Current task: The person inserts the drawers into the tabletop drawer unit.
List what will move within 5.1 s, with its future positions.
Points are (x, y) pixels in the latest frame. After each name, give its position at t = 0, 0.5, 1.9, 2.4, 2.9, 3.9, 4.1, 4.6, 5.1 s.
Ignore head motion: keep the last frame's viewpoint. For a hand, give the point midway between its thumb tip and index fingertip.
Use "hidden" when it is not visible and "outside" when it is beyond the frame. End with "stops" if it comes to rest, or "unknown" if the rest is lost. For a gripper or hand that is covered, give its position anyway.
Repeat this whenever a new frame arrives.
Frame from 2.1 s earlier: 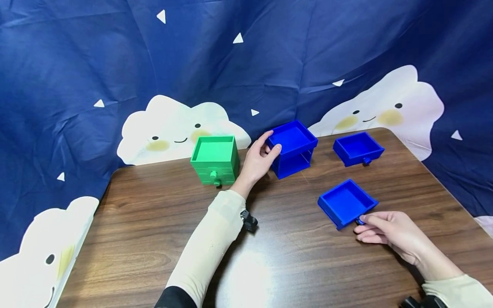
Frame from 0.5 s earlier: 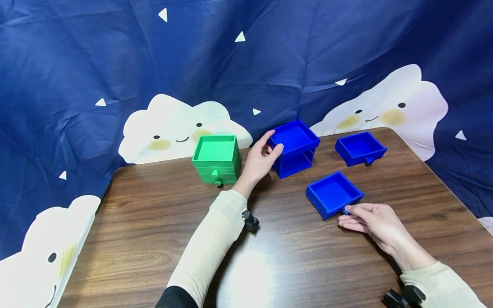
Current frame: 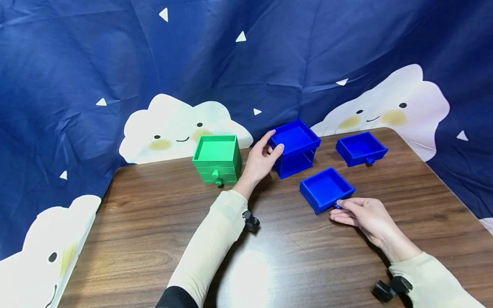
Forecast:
blue plastic drawer with knob: (327, 189) (319, 185) (308, 175) (305, 174) (303, 173) (297, 168) stops
right hand: (340, 204) (332, 198) (319, 189) (317, 187) (313, 183) (306, 172) (305, 171) (303, 169) (312, 173)

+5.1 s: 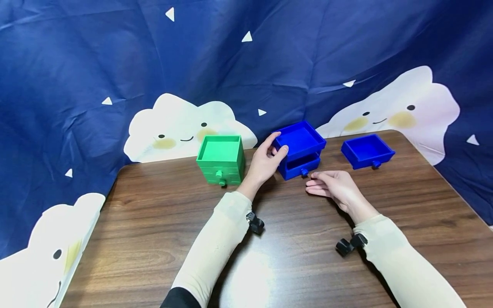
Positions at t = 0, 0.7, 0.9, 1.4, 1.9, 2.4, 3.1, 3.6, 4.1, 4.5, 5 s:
right hand: (317, 175) (333, 176) (339, 177) (352, 174) (367, 170) (381, 165) (385, 162) (383, 162) stops

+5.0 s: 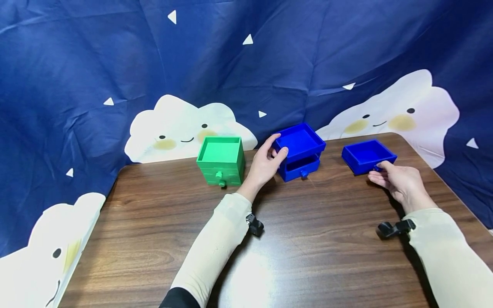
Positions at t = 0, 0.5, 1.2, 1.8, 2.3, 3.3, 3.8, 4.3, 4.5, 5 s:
blue plastic drawer with knob: (369, 157) (369, 160) (368, 161) (367, 163) (362, 167) (351, 172) (345, 172) (338, 172) (335, 172) (330, 173)
right hand: (381, 165) (381, 169) (379, 173) (379, 176) (375, 181) (364, 185) (359, 185) (352, 185) (350, 186) (344, 186)

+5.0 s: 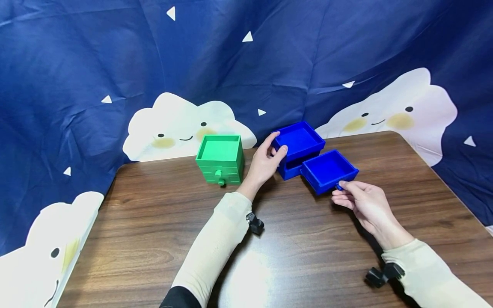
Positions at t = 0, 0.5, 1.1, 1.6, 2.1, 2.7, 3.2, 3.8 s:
blue plastic drawer with knob: (330, 171) (323, 172) (316, 172) (315, 171) (313, 169) (310, 167) (308, 165) hidden
right hand: (343, 184) (336, 184) (330, 184) (327, 183) (325, 180) (321, 176) (318, 172) unknown

